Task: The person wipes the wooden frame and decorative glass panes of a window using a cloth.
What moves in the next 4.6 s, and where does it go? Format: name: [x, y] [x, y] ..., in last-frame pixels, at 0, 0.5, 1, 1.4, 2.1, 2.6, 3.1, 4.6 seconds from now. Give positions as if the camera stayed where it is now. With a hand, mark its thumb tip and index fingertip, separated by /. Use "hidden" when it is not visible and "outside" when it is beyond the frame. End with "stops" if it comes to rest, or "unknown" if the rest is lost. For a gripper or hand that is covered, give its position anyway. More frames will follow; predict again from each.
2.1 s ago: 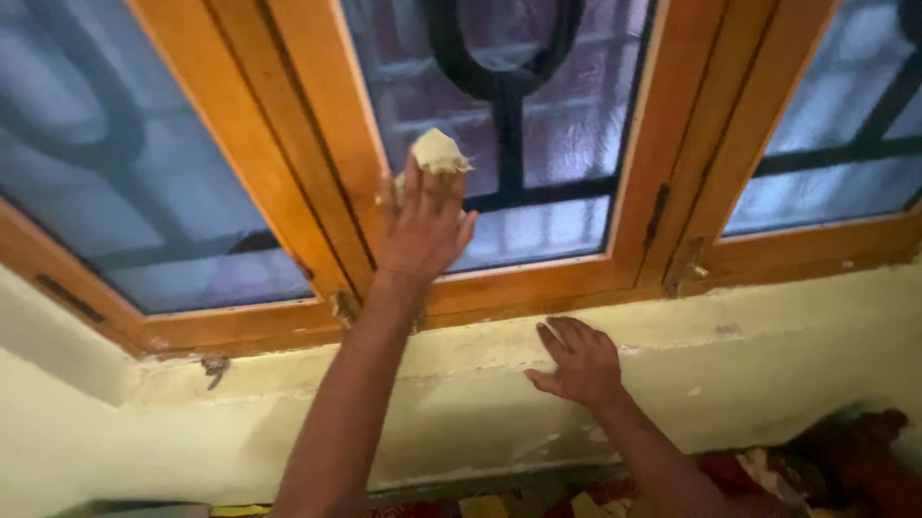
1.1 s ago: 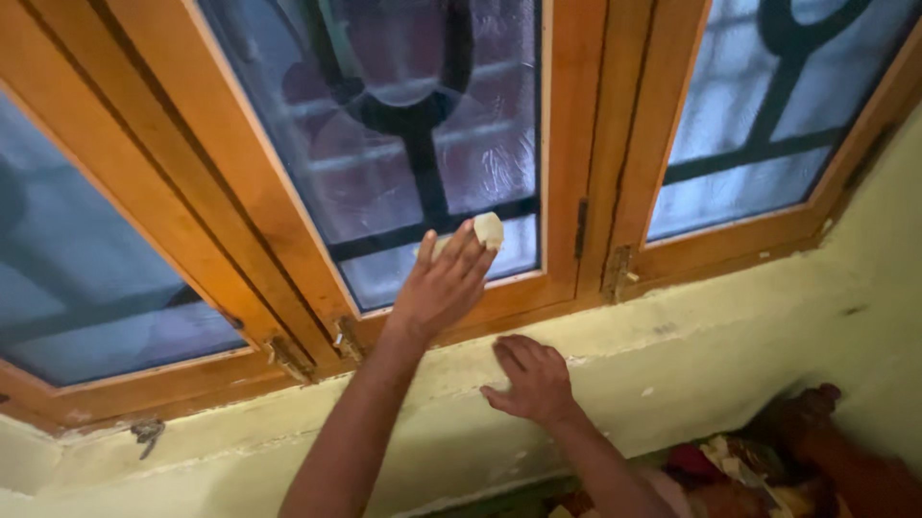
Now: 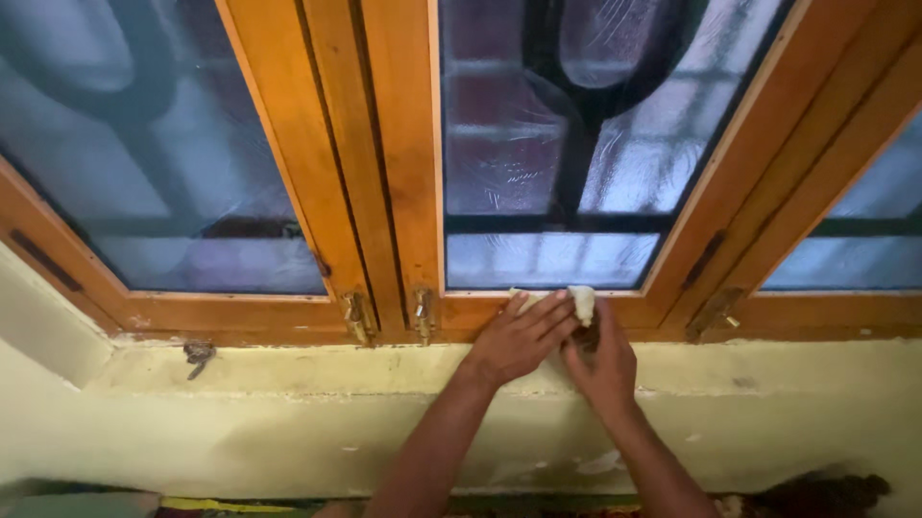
pale yellow cloth: [573, 309] [623, 267] [576, 202] [585, 199] [653, 116] [597, 52] outside outside
left hand: [551, 336]/[573, 320] [537, 319]/[542, 299] [537, 320]/[545, 294] [534, 320]/[543, 293] [528, 318]/[535, 286] stops
right hand: [569, 341]/[596, 297] [665, 259]/[681, 247] [605, 182]/[621, 143] [569, 202]/[558, 197] [639, 153]/[686, 108] unknown

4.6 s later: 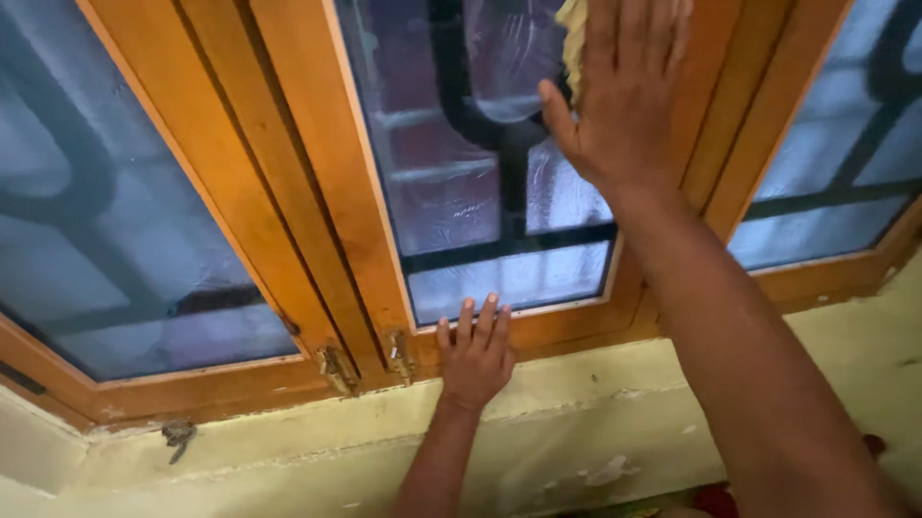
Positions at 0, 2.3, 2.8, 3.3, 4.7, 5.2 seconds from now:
pale yellow cloth: [576, 40] [459, 44] [432, 75] [404, 107] [559, 233] [389, 142]
left hand: [503, 340]/[505, 306] [582, 81]/[586, 23] unknown
right hand: [555, 91]/outside [591, 83]/[621, 6] [622, 94]/[629, 8] [619, 97]/[629, 44] [630, 94]/[647, 18] [636, 100]/[643, 26]

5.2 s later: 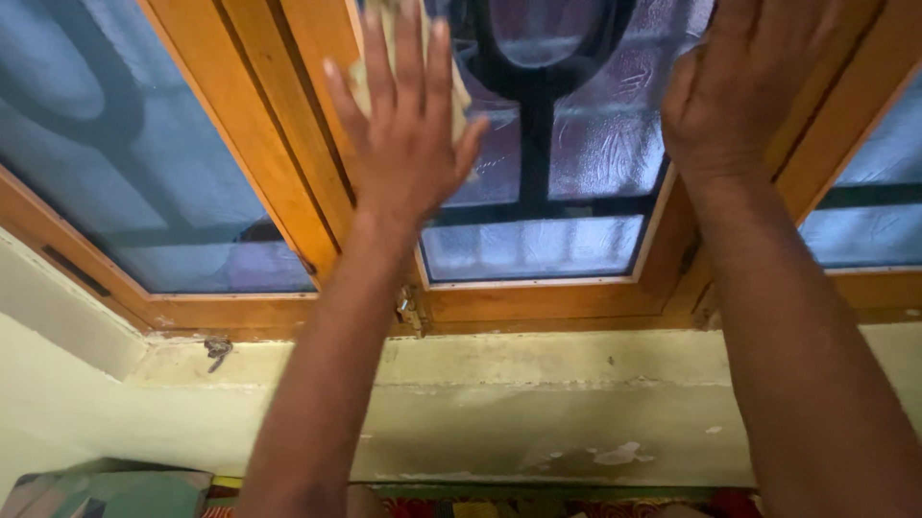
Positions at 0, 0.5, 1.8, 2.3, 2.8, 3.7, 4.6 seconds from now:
pale yellow cloth: [411, 79] [449, 228] [464, 154] [463, 114] [462, 61] [517, 203] [571, 155]
left hand: [484, 124]/[440, 36] [503, 279]/[474, 219] [503, 236]/[495, 161] unknown
right hand: [708, 53]/outside [697, 44]/outside [721, 37]/outside [722, 43]/outside [715, 53]/outside [726, 54]/outside [720, 67]/outside

